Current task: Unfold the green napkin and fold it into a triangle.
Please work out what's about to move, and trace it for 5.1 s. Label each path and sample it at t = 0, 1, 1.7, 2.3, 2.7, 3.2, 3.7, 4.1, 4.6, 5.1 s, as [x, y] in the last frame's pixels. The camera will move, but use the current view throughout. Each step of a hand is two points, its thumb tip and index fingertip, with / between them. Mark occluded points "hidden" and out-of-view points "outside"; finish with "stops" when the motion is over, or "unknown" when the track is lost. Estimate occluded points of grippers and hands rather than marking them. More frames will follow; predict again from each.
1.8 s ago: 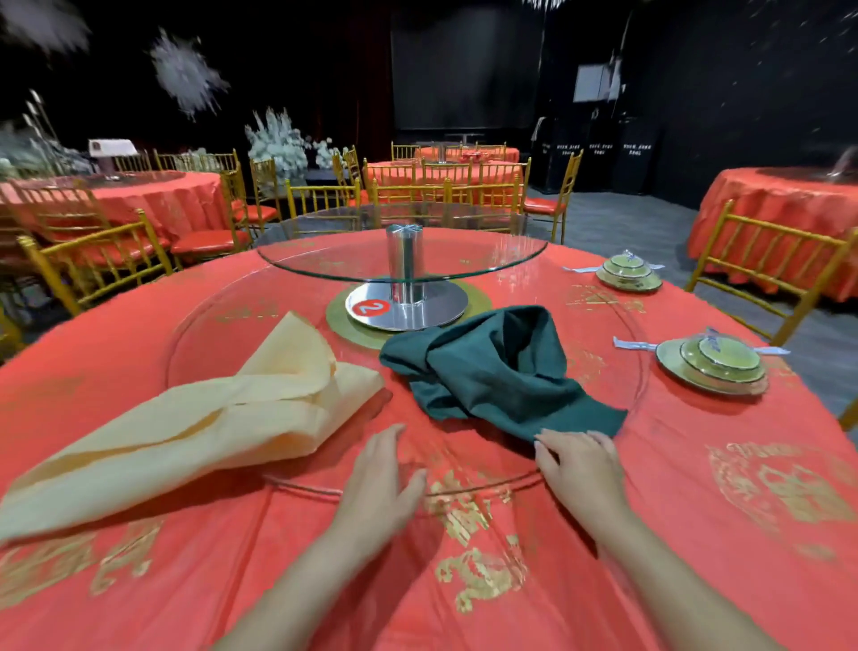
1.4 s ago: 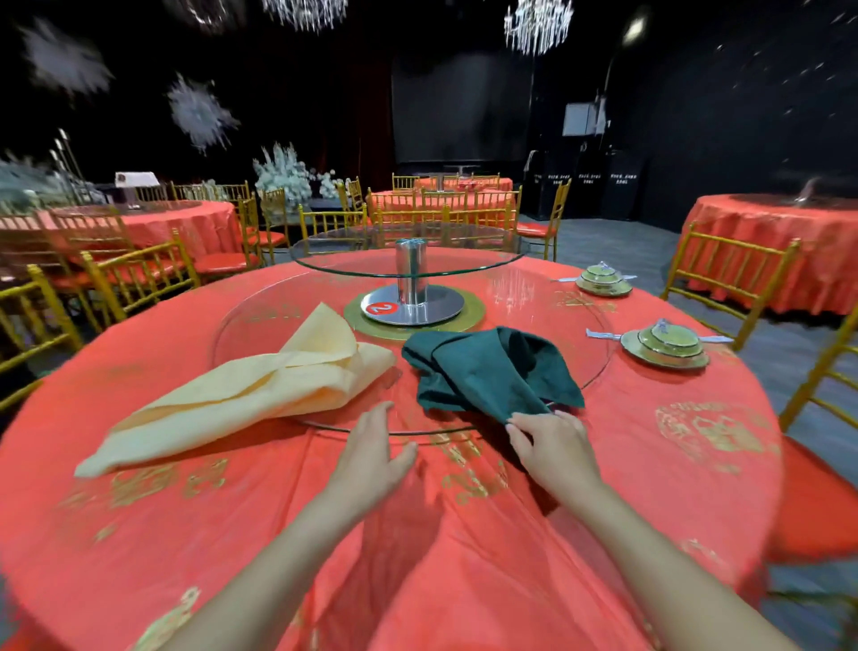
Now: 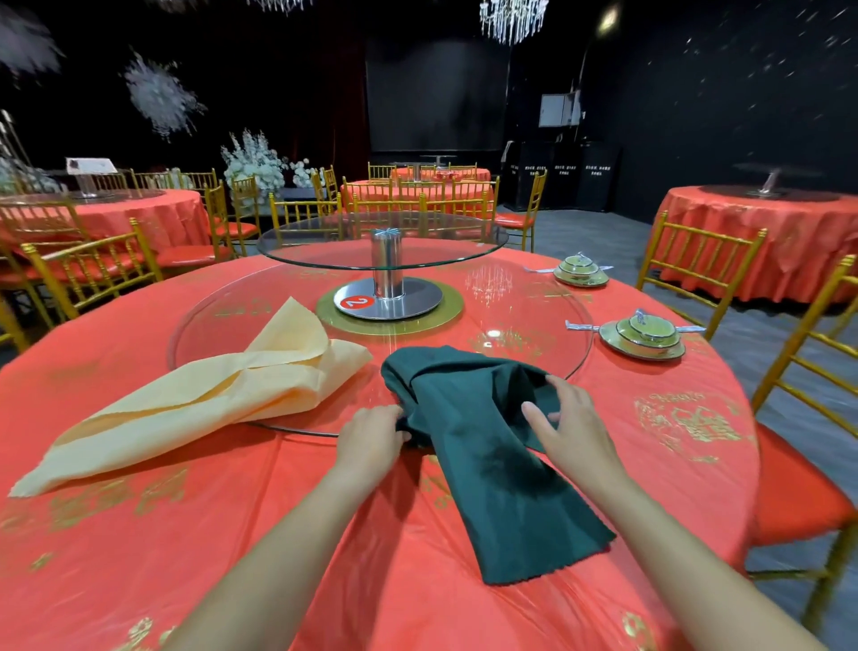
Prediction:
dark green cloth napkin: [480, 443] [432, 460] [450, 481] [449, 488] [454, 493] [454, 490] [463, 494] [460, 487] [466, 484] [467, 486]
left hand: [400, 431]/[404, 424] [298, 428]/[313, 411] [368, 428]/[357, 424] [363, 493]/[337, 458] [344, 475]/[333, 438] [421, 544]/[409, 491] [455, 548]/[426, 466] [489, 595]/[454, 549] [506, 590]/[467, 499] [525, 591]/[514, 540]
right hand: [524, 405]/[543, 377] [529, 441]/[534, 438] [550, 608]/[540, 605] [527, 478]/[519, 453] [582, 449]/[586, 451] [510, 609]/[501, 568] [579, 507]/[579, 476] [594, 489]/[579, 456] [600, 480]/[607, 457] [526, 520]/[498, 456]

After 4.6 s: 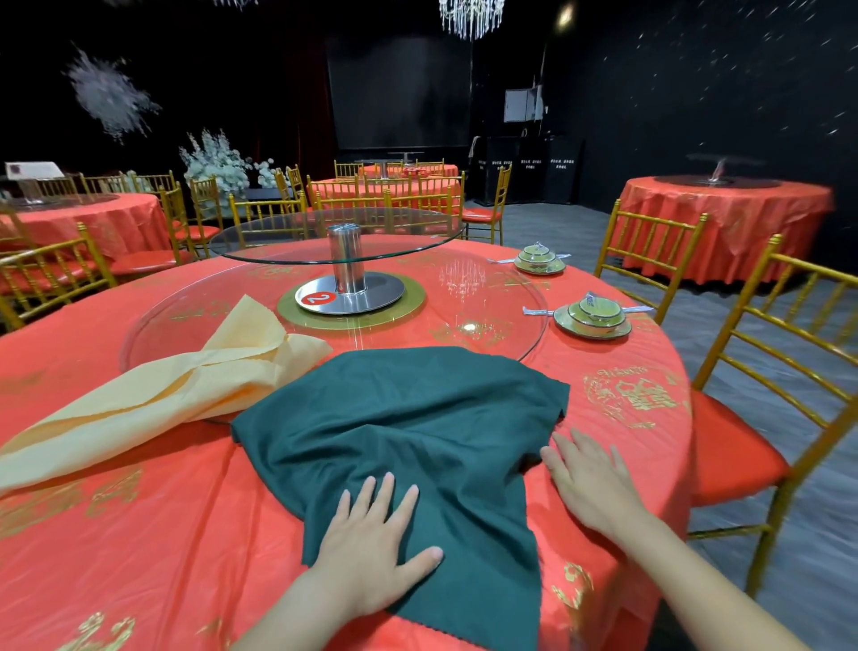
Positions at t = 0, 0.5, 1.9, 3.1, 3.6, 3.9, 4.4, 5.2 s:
dark green cloth napkin: [418, 463] [414, 462] [445, 443] [455, 467] [446, 428] [412, 401] [432, 409] [454, 443]
left hand: [451, 555]/[420, 478] [469, 554]/[463, 511] [358, 360]/[347, 364] [356, 401]/[336, 402] [341, 375]/[331, 365] [302, 353]/[293, 348] [292, 403]/[278, 378] [286, 406]/[284, 418]
right hand: [544, 450]/[553, 429] [462, 486]/[446, 433] [443, 395]/[445, 370] [434, 391]/[457, 392] [442, 296]/[447, 305] [403, 267]/[409, 255] [403, 426]/[400, 385] [389, 586]/[399, 507]

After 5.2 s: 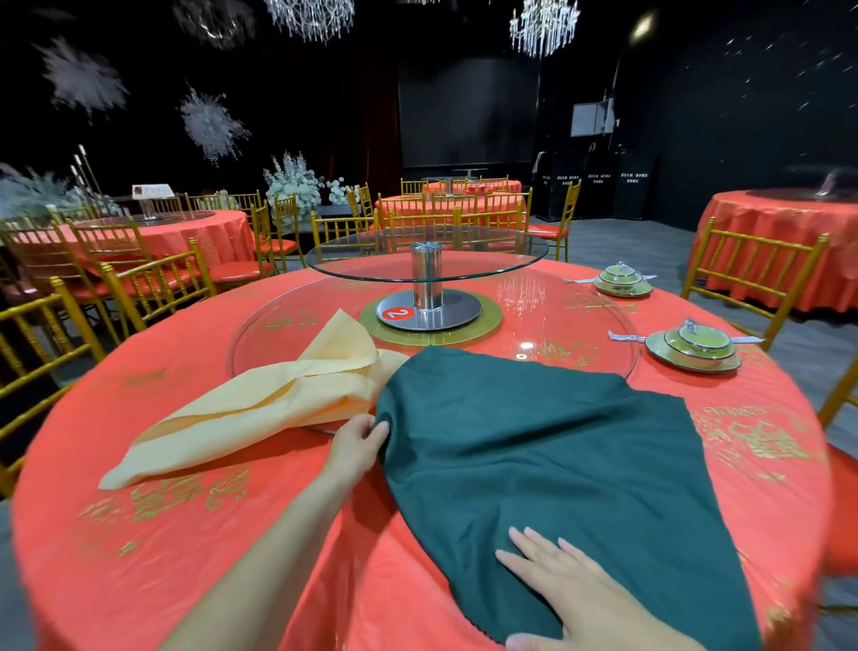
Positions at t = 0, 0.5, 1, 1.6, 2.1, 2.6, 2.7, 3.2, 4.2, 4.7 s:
dark green cloth napkin: [556, 477] [532, 482] [517, 500] [523, 504] [510, 487] [489, 470] [488, 464] [502, 495] [487, 431] [487, 431]
left hand: [382, 422]/[381, 433] [360, 464]/[343, 462] [472, 523]/[449, 466] outside/[632, 629] [604, 582]/[588, 617] [557, 471]/[548, 512] [550, 459]/[552, 500] [651, 565]/[608, 570] [389, 506]/[376, 518] unknown
right hand: [494, 624]/[496, 538] [510, 632]/[493, 531] [583, 613]/[547, 523] outside/[633, 574] outside/[658, 531] [649, 597]/[661, 491] [650, 580]/[654, 482] [719, 491]/[715, 495] [493, 333]/[493, 349] unknown

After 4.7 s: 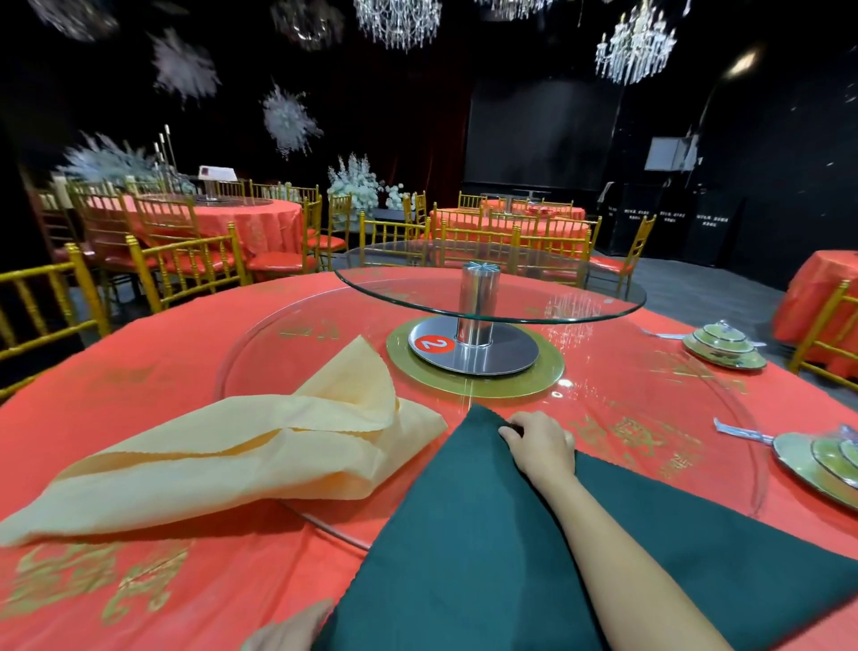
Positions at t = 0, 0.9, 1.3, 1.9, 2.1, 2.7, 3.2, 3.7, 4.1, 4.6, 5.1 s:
dark green cloth napkin: [545, 582] [547, 586] [536, 589] outside outside outside outside outside outside outside outside

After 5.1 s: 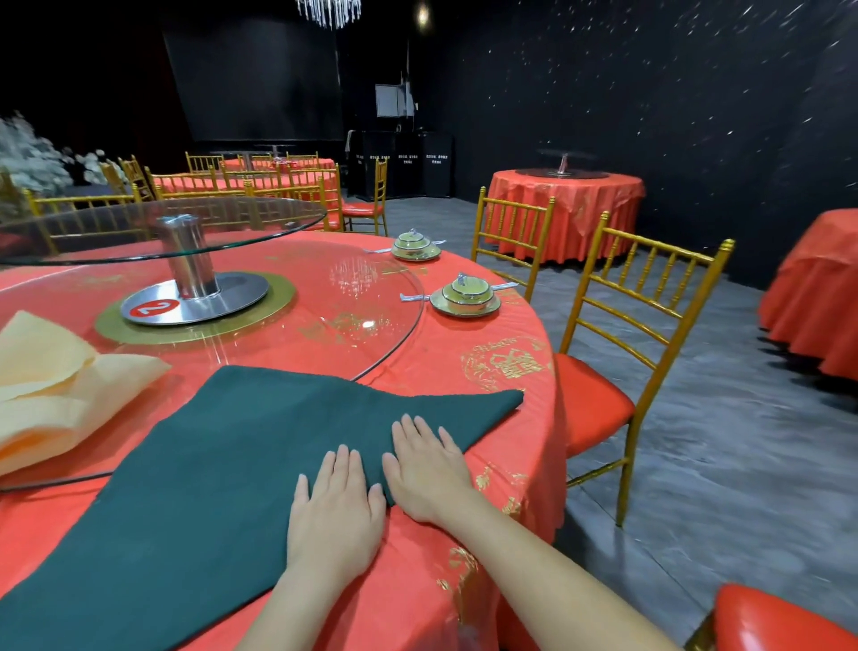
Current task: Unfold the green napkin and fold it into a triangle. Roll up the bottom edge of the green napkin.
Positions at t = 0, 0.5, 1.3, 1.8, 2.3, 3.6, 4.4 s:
dark green cloth napkin: [228, 483] [236, 478] [234, 487] [223, 493] [228, 500] [242, 494] [239, 499]
left hand: [373, 487]/[353, 437] [381, 475]/[351, 439] [377, 478]/[353, 440] [248, 547]/[232, 495] [223, 556]/[210, 506] outside outside
right hand: [392, 450]/[401, 416] [487, 411]/[506, 387] [391, 462]/[398, 421] [394, 459]/[397, 421] [245, 519]/[256, 467] [239, 540]/[244, 486] [370, 531]/[360, 505]

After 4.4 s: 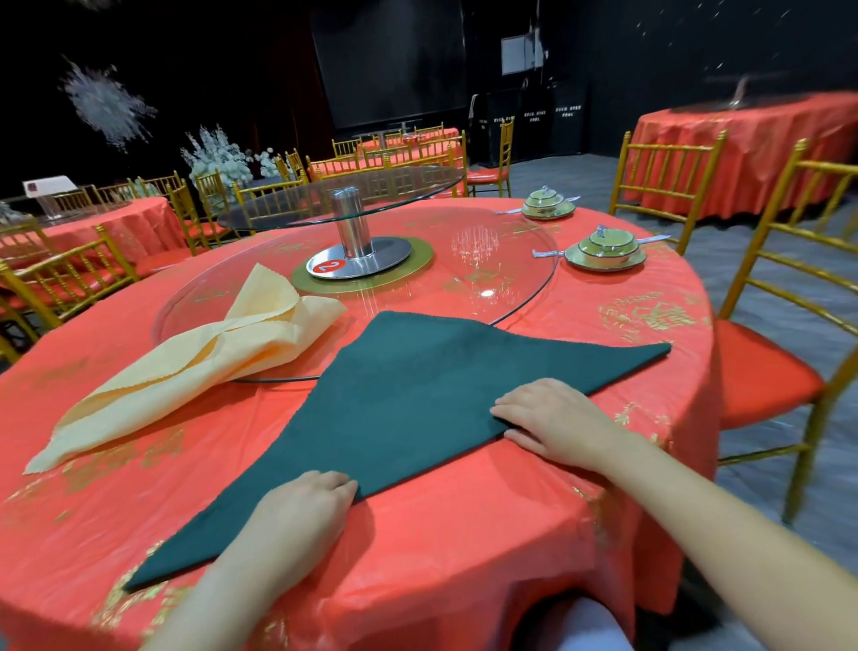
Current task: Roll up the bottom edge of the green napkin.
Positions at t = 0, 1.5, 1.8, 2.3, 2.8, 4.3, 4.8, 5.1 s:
left hand: [336, 522]/[337, 527] [500, 478]/[478, 424] [498, 476]/[479, 422] [601, 444]/[563, 392] [598, 442]/[564, 391] [596, 442]/[564, 394] [460, 454]/[441, 425] [381, 460]/[366, 476]
right hand: [511, 445]/[502, 423] [517, 406]/[547, 409] [569, 386]/[606, 399] [565, 388]/[604, 398] [612, 362]/[648, 384] [590, 418]/[570, 379] [588, 422]/[571, 384] [571, 418]/[566, 383]

